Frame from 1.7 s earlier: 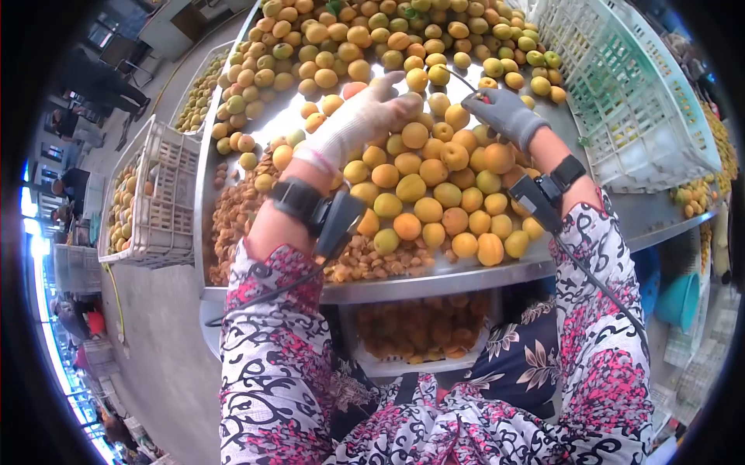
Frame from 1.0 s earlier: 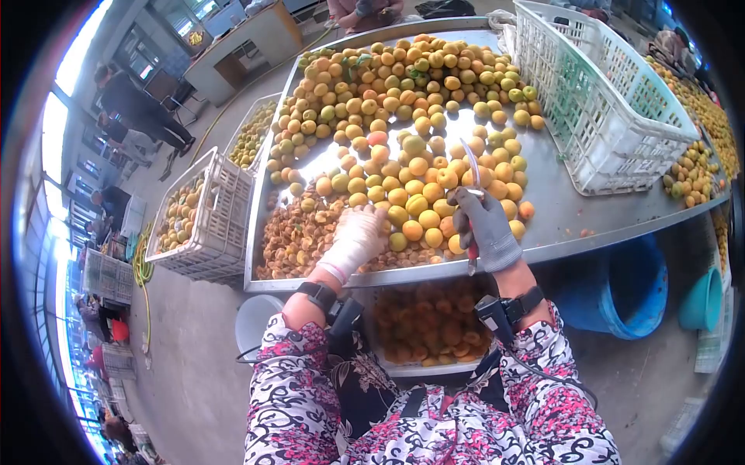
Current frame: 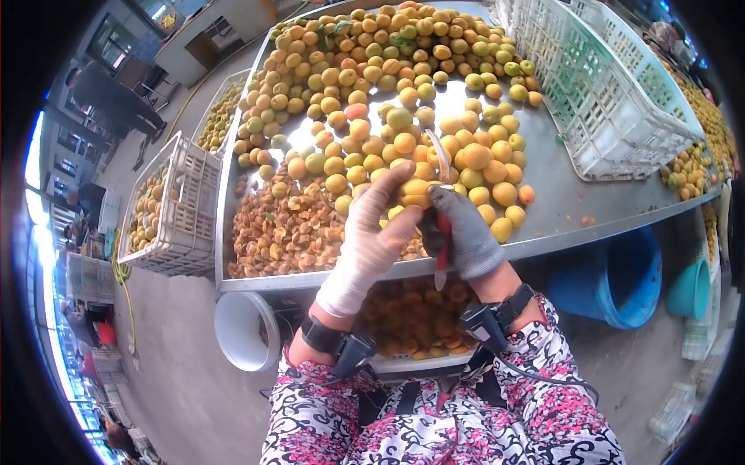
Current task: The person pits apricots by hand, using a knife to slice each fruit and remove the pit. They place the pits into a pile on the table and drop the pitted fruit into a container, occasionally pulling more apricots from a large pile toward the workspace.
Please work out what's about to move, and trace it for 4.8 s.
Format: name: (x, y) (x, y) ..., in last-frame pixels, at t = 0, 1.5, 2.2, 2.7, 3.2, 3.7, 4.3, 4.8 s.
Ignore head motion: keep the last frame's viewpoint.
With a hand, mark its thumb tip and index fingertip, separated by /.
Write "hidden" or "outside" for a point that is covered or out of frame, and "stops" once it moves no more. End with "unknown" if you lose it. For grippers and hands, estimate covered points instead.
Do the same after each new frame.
curved knife with red handle: (445, 188) (395, 224) (382, 225) (375, 230) (384, 235) (390, 237) (384, 235) (432, 215)
yellow-orange apricot: (414, 193) (374, 204) (356, 213) (341, 218) (331, 216) (328, 213) (351, 221) (347, 234)
left hand: (414, 213)/(405, 169) (377, 192)/(383, 182) (339, 221)/(371, 189) (326, 224)/(357, 196) (333, 222)/(331, 186) (323, 217)/(330, 186) (337, 220)/(369, 196) (341, 227)/(359, 211)
right hand: (431, 188)/(415, 200) (380, 235)/(386, 222) (373, 238)/(380, 239) (362, 241)/(376, 240) (379, 246)/(396, 235) (387, 249)/(405, 238) (381, 249)/(394, 233) (420, 223)/(426, 214)

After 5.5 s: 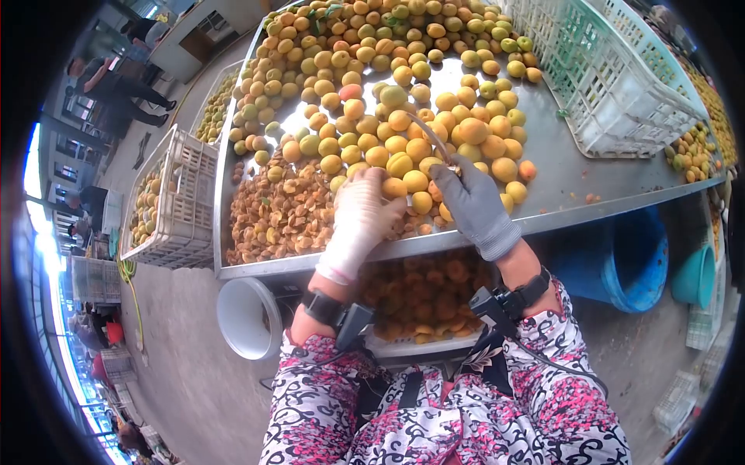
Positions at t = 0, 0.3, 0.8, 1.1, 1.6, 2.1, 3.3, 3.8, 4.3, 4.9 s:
curved knife with red handle: (447, 160) (416, 190) (403, 186) (400, 189) (394, 194) (420, 158) (381, 199) (380, 207) (380, 206) (375, 222)
orange apricot: (393, 188) (372, 186) (372, 210) (370, 213) (367, 216) (330, 194) (348, 178) (346, 184) (346, 192) (340, 204)
left hand: (397, 199)/(386, 175) (365, 198)/(378, 167) (355, 199)/(391, 197) (356, 202)/(385, 205) (355, 200)/(379, 209) (323, 187)/(341, 173) (335, 173)/(364, 167) (329, 167)/(357, 163) (333, 202)/(359, 169) (329, 203)/(351, 187)
right hand: (434, 168)/(440, 173) (403, 204)/(410, 195) (398, 194)/(389, 198) (392, 200)/(388, 197) (383, 205)/(387, 200) (407, 173)/(423, 172) (371, 209)/(375, 196) (365, 217)/(377, 198) (369, 216)/(371, 232) (368, 231)/(386, 217)

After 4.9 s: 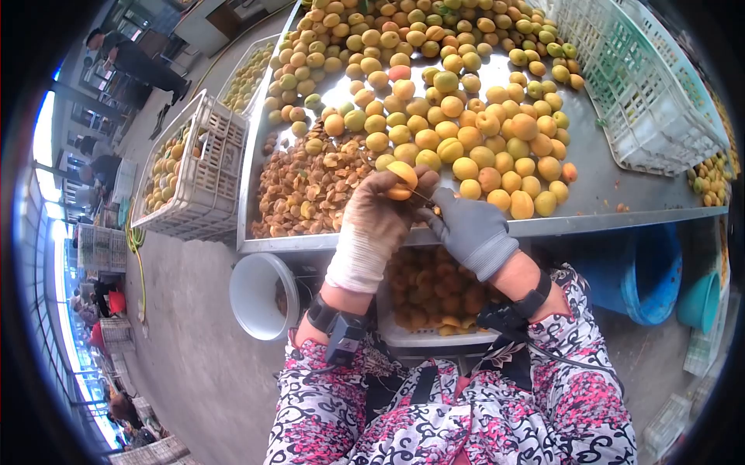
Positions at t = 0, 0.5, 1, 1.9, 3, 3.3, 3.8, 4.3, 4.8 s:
curved knife with red handle: (431, 203) (453, 199) (468, 168) (494, 157) (556, 148) (551, 138) (583, 134) (584, 151) (573, 183)
orange apricot: (399, 180) (396, 176) (442, 181) (466, 181) (482, 206) (487, 196) (431, 167) (445, 190) hidden
left hand: (390, 178)/(409, 164) (389, 172)/(410, 163) (435, 186)/(453, 168) (452, 219)/(448, 182) (482, 179)/(491, 183) (479, 175)/(491, 174) (435, 155)/(442, 149) (450, 175)/(457, 176) (485, 308)/(492, 301)
right hand: (423, 211)/(441, 200) (440, 211)/(443, 194) (441, 192)/(460, 171) (477, 172)/(474, 186) (521, 139)/(519, 134) (557, 114)/(540, 144) (599, 105)/(581, 124) (573, 135)/(568, 140) (610, 144)/(600, 149)

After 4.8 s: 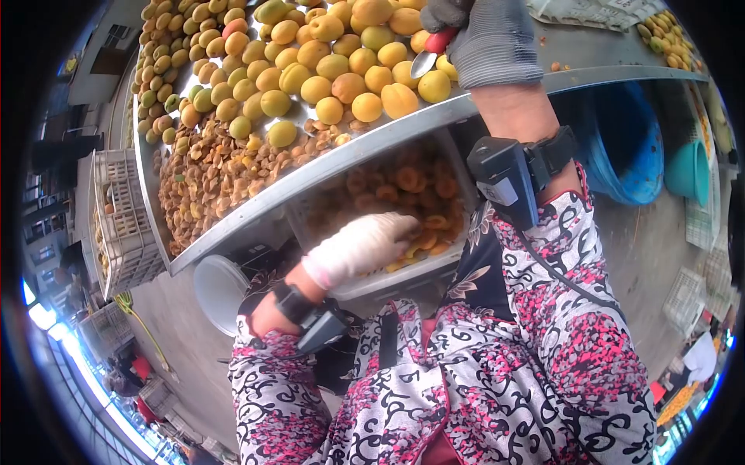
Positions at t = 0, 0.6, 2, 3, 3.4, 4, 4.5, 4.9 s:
curved knife with red handle: (440, 40) (459, 41) outside (241, 59) (260, 71) (273, 67) (250, 83) (258, 98)
yellow apricot: (315, 90) (315, 90) (306, 81) (217, 102) (221, 113) (248, 102) (198, 92) (204, 94)
left hand: (409, 242)/(418, 229) (384, 177)/(380, 165) (315, 85)/(287, 71) (211, 112)/(220, 69) (210, 121)/(235, 84) (251, 103)/(238, 86) (173, 100)/(197, 62) (178, 97)/(207, 67)
right hand: outside outside outside (221, 71)/(235, 88) (243, 84)/(263, 90) (255, 82)/(282, 82) (231, 99)/(250, 83) (242, 112)/(254, 105)

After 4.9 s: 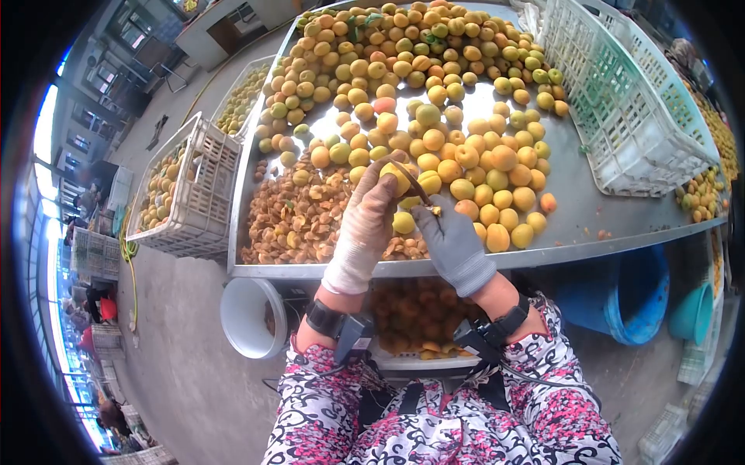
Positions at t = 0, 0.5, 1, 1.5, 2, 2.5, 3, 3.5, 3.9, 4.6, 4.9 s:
curved knife with red handle: (428, 205) (425, 193) (426, 196) (420, 205) (413, 210) (423, 198) (416, 208) (452, 179) (452, 185) (443, 183) (422, 226)
yellow apricot: (396, 179) (397, 167) (397, 174) (393, 181) (400, 185) (391, 181) (388, 194) (418, 209) (430, 212) (364, 192) (360, 193)
left hand: (387, 174)/(400, 156) (408, 178)/(397, 147) (407, 185)/(400, 156) (384, 173)/(392, 158) (380, 172)/(401, 169) (391, 183)/(397, 165) (382, 180)/(396, 174) (430, 216)/(413, 185) (420, 199)/(410, 182) (349, 180)/(377, 170) (343, 179)/(371, 168)
right hand: (418, 210)/(419, 205) (412, 199)/(413, 190) (414, 205)/(416, 197) (405, 213)/(412, 204) (401, 214)/(399, 213) (411, 213)/(416, 196) (396, 217)/(397, 207) (433, 184)/(424, 198) (439, 190)/(423, 200) (422, 190)/(424, 193) (402, 243)/(399, 241)

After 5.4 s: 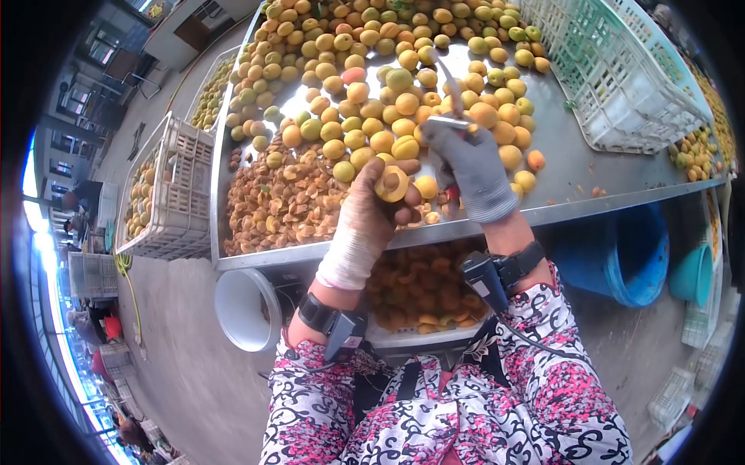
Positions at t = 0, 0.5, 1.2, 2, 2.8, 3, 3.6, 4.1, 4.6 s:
curved knife with red handle: (459, 119) (516, 118) (490, 132) (401, 167) (436, 132) (469, 118) (463, 132) (441, 144) (421, 164)
yellow apricot: (391, 184) (430, 210) (425, 214) hidden (382, 227) (427, 269) hidden hidden hidden
yellow-green apricot: (384, 165) (384, 165) (384, 165) (384, 165) (384, 165) (384, 165) (404, 151) (400, 174) (367, 164)
left hand: (371, 156)/(409, 166) (423, 174)/(449, 198) (421, 179)/(443, 185) (376, 145)/(388, 144) (396, 224)/(403, 217) (418, 229)/(412, 193) (416, 173)/(405, 125) (405, 193)/(399, 148) (390, 183)/(371, 136)
right hand: (436, 125)/(428, 133) (490, 97)/(485, 138) (498, 95)/(489, 133) (383, 172)/(387, 150) (419, 150)/(422, 134) (453, 126)/(449, 133) (449, 137)/(442, 147) (421, 156)/(416, 148) (411, 171)/(407, 171)

